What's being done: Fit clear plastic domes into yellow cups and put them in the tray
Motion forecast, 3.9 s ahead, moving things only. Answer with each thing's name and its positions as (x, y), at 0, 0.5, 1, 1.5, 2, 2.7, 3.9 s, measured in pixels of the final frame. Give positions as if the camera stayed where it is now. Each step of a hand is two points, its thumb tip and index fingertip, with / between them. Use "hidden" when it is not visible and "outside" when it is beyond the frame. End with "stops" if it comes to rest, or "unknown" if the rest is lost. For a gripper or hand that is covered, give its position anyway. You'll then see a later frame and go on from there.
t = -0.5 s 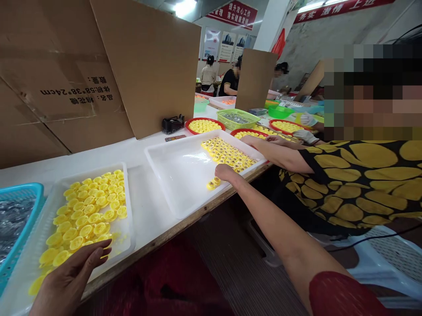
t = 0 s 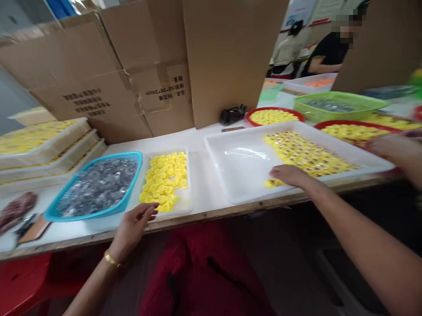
yellow plastic cup: (183, 183) (183, 183) (183, 183) (183, 183) (183, 189) hidden (170, 194)
clear plastic dome: hidden hidden hidden hidden hidden (120, 188) (129, 178)
left hand: (154, 206)/(158, 205) (161, 192)/(163, 192) (151, 179)/(155, 180) (126, 189)/(127, 188) (127, 190)/(129, 188) (125, 190)/(125, 187) (125, 182)/(131, 176)
right hand: (271, 174)/(272, 176) (272, 178)/(273, 178) (186, 186)/(184, 183) (185, 183)/(184, 181) (184, 187)/(185, 187) (173, 201)/(171, 197) (172, 196)/(169, 192)

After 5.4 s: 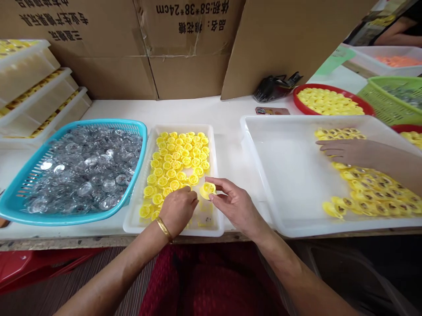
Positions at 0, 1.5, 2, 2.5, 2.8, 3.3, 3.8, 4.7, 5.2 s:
yellow plastic cup: (208, 190) (207, 193) (204, 189) (205, 189) (204, 189) stops
clear plastic dome: hidden (189, 186) (195, 186) (203, 186) (203, 187) (195, 189) (190, 187) (187, 178) (187, 186)
left hand: (195, 199)/(193, 205) (194, 185)/(187, 184) (195, 184)/(196, 184) (199, 193)/(204, 181) (196, 190)/(208, 177) (196, 193)/(198, 183) (195, 194)/(195, 179) (188, 191)/(188, 175) (186, 189)/(186, 184)
right hand: (211, 194)/(204, 180) (206, 195)/(204, 183) (203, 191)/(200, 180) (206, 190)/(199, 179) (206, 189)/(197, 178) (198, 196)/(195, 181) (197, 196)/(194, 181) (199, 194)/(196, 178) (202, 194)/(196, 180)

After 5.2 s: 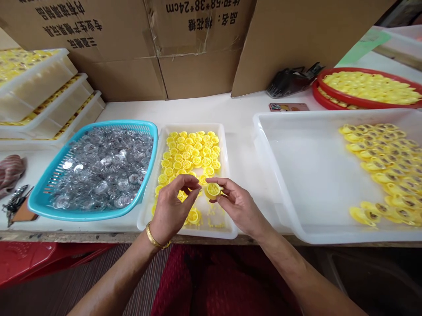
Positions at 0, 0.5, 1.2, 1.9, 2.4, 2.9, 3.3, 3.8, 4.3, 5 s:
clear plastic dome: (198, 186) (208, 188) (210, 191) (209, 189) (211, 189) (209, 192) stops
left hand: (197, 189)/(198, 185) (207, 188)/(210, 184) (206, 193)/(211, 184) (211, 194)/(214, 185) (213, 194)/(217, 184) (213, 199)/(218, 185) (213, 199)/(217, 188) (214, 198)/(220, 187) (211, 197)/(217, 184) (212, 199)/(221, 186)
right hand: (214, 194)/(207, 181) (212, 197)/(204, 182) (209, 198)/(202, 181) (209, 196)/(203, 177) (213, 192)/(212, 171) (215, 190)/(212, 173) (219, 190)/(213, 173) (216, 191)/(214, 172) (213, 197)/(213, 171) (212, 196)/(210, 172)

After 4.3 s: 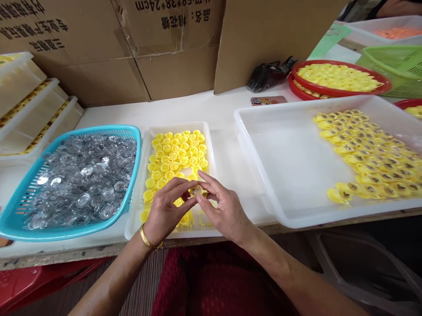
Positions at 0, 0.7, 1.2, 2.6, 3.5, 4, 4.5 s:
yellow plastic cup: (196, 191) (195, 194) (198, 190) (200, 191) (206, 190) (205, 192) (203, 189)
clear plastic dome: (197, 190) (195, 193) (198, 190) (200, 193) (206, 193) (206, 191) (205, 190)
left hand: (198, 197)/(203, 183) (199, 199)/(206, 185) (198, 190)/(194, 188) (200, 186)/(198, 188) (208, 193)/(208, 184) (201, 196)/(203, 190) (198, 188)/(200, 189)
right hand: (199, 197)/(198, 170) (198, 195)/(195, 171) (202, 188)/(201, 167) (201, 189)/(202, 171) (208, 192)/(210, 179) (209, 196)/(209, 184) (207, 186)/(212, 171)

